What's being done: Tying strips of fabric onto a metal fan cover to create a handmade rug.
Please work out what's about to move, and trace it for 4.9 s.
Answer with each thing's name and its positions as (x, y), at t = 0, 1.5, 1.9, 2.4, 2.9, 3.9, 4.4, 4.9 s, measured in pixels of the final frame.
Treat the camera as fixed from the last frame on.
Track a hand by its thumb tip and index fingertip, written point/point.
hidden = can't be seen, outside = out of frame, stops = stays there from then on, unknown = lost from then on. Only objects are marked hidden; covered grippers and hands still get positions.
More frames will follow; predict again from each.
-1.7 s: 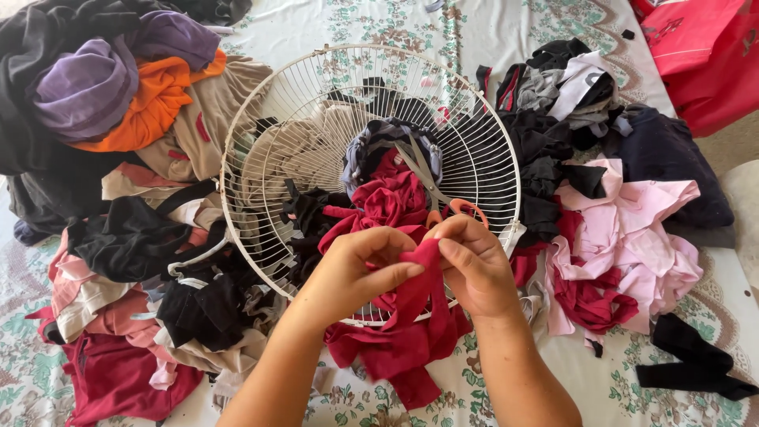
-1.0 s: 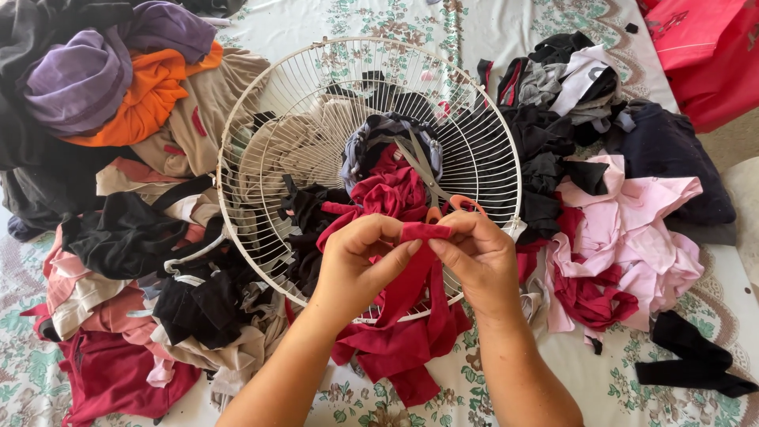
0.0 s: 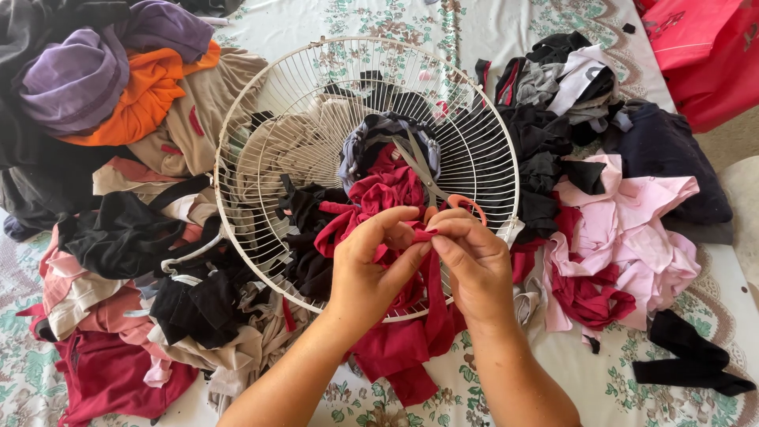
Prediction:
orange-handled scissors: (434, 189) (434, 189) (434, 189) (434, 189) (434, 189) (431, 190) (446, 180) (400, 227)
long red fabric strip: (423, 237) (429, 249) (418, 235) (428, 242) (427, 240) (360, 244) (327, 230) (354, 227)
left hand: (430, 244)/(417, 213) (430, 259)/(425, 255) (421, 245)/(413, 241) (423, 252)/(419, 244) (419, 240)/(419, 238) (353, 227)/(359, 214) (310, 205)/(312, 194) (346, 204)/(351, 200)
right hand: (439, 237)/(432, 229) (438, 241)/(434, 240) (417, 255)/(417, 246) (434, 248)/(436, 241) (424, 248)/(430, 243) (460, 212)/(466, 193) (455, 218)/(462, 180) (406, 291)/(408, 219)

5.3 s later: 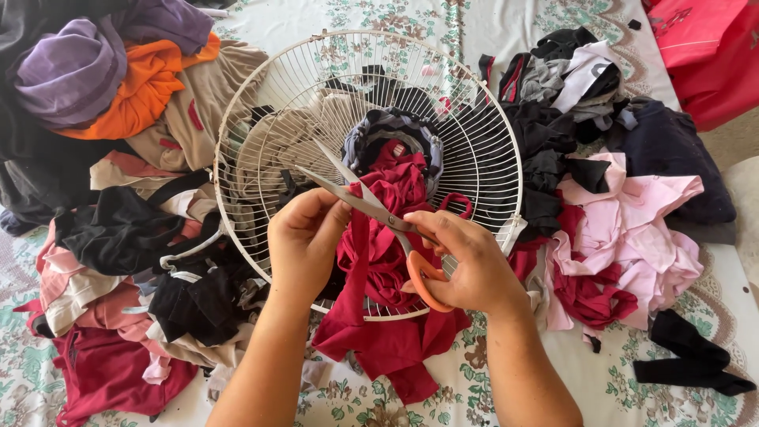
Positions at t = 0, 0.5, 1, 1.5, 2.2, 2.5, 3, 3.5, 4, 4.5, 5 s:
orange-handled scissors: (397, 224) (397, 225) (423, 195) (422, 185) stops
long red fabric strip: (358, 225) (357, 223) (340, 224) (337, 242) (352, 229) (419, 234) (424, 232) (430, 239) (430, 246) (433, 243) (437, 239)
left hand: (351, 201)/(355, 205) (346, 200)/(350, 201) (325, 197)/(329, 192) (334, 225)/(338, 218) (337, 210)/(358, 213) (408, 245)/(414, 235) (419, 235)/(417, 227) (418, 235)/(423, 232) (418, 237)/(422, 239) (424, 250)/(424, 243) (421, 245)/(429, 236)
right hand: (396, 278)/(403, 216) (407, 264)/(404, 221) (432, 226)/(433, 189) (413, 217)/(415, 217) (390, 229)/(386, 225) (426, 230)/(419, 225) (423, 245)/(432, 225) (446, 237)/(439, 234) (443, 239)/(435, 240) (443, 240)/(440, 237) (455, 233)/(456, 228)

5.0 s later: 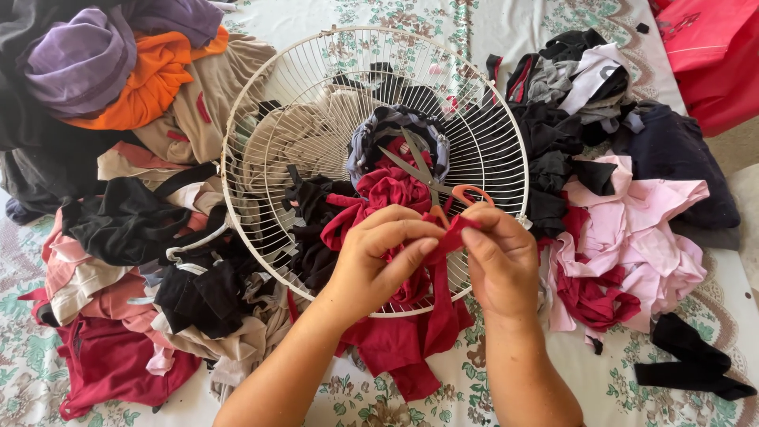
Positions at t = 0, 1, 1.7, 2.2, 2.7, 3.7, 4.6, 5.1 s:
long red fabric strip: (448, 237) (447, 229) (435, 241) (438, 251) (448, 250) (439, 239) (441, 240) (445, 253)
left hand: (433, 243)/(441, 234) (441, 233)/(446, 226) (433, 235)/(426, 240) (423, 240)/(433, 240) (437, 257)/(444, 262) (427, 246)/(427, 248) (436, 244)/(433, 242) (437, 253)/(433, 253)
right hand: (466, 232)/(466, 227) (454, 229)/(450, 225) (439, 245)/(442, 240) (461, 248)/(448, 240) (464, 240)/(457, 237) (450, 234)/(440, 230) (449, 233)/(440, 234) (451, 246)/(446, 246)

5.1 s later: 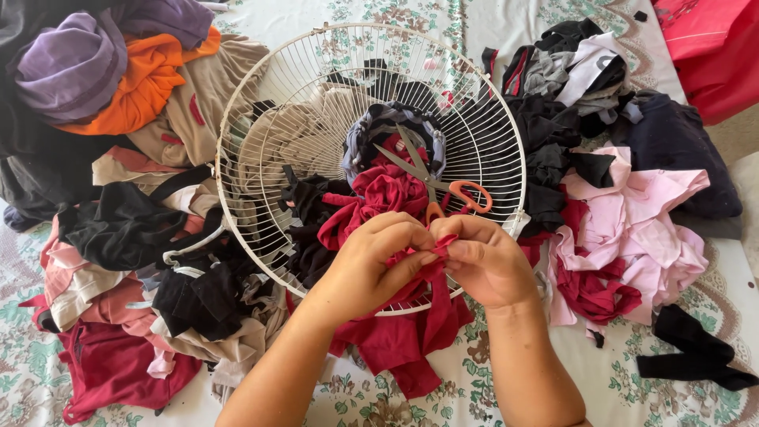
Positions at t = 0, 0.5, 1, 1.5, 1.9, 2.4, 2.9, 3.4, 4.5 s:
long red fabric strip: (440, 250) (469, 206) (426, 181) (422, 240) (458, 191) (434, 226) (429, 235) (427, 199) (454, 218)
left hand: (432, 251)/(428, 251) (412, 256)/(415, 235) (284, 205)/(287, 205) (405, 250)/(425, 246) (345, 218)/(351, 235) (405, 249)/(408, 236) (406, 239)/(412, 243) (372, 219)/(380, 228) (358, 194)/(347, 188)
right hand: (447, 243)/(442, 244) (549, 175)/(543, 181) (604, 168)/(601, 178) (432, 271)/(435, 268) (617, 174)/(616, 169) (449, 233)/(452, 225) (425, 269)/(429, 265) (473, 223)/(476, 217) (471, 230)/(471, 228)

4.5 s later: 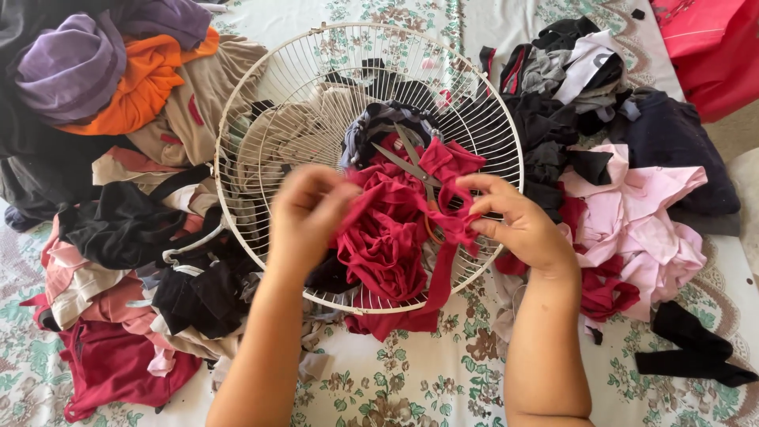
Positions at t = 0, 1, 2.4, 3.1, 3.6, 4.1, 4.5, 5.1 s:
long red fabric strip: (451, 211) (437, 220) (422, 222) (421, 242) (425, 247) (424, 251) (426, 254) (426, 258)
left hand: (356, 188)/(346, 182) (428, 230)/(429, 224) (423, 228)/(423, 208) (416, 236)/(414, 237) (417, 245)/(422, 251) (414, 248)/(420, 248) (413, 252)/(424, 257) (412, 253)/(415, 259)
right hand: (467, 223)/(467, 221) (441, 220)/(435, 215) (429, 228)/(427, 220) (424, 245)/(421, 246) (435, 251)/(427, 243) (438, 243)/(429, 239) (437, 237)/(430, 239) (432, 248)/(429, 253)

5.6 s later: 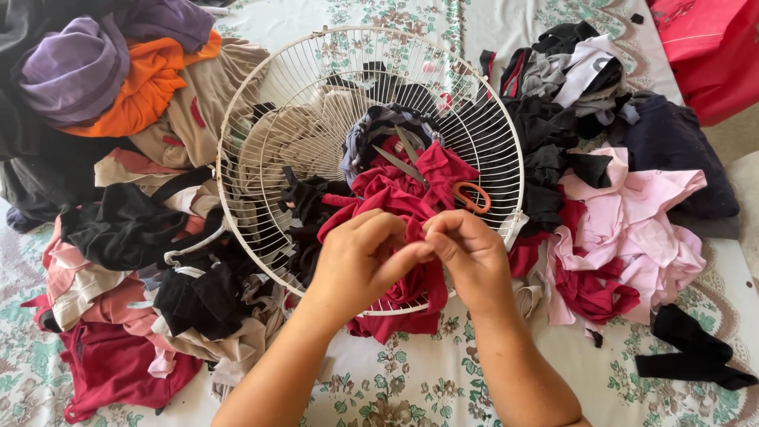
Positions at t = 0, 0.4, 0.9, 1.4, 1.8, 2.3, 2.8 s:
long red fabric strip: (421, 240) (447, 212) (431, 237) (430, 218) (431, 236) (452, 242) (426, 208)
left hand: (427, 250)/(404, 244) (370, 200)/(367, 221) (407, 225)/(395, 242) (349, 196)/(355, 219) (428, 255)/(420, 251) (416, 252)/(414, 247) (293, 194)/(295, 181)
right hand: (432, 233)/(430, 238) (559, 211)/(541, 220) (456, 244)/(448, 247) (526, 203)/(541, 188) (431, 249)/(424, 237) (534, 230)/(511, 230) (610, 196)/(599, 224)

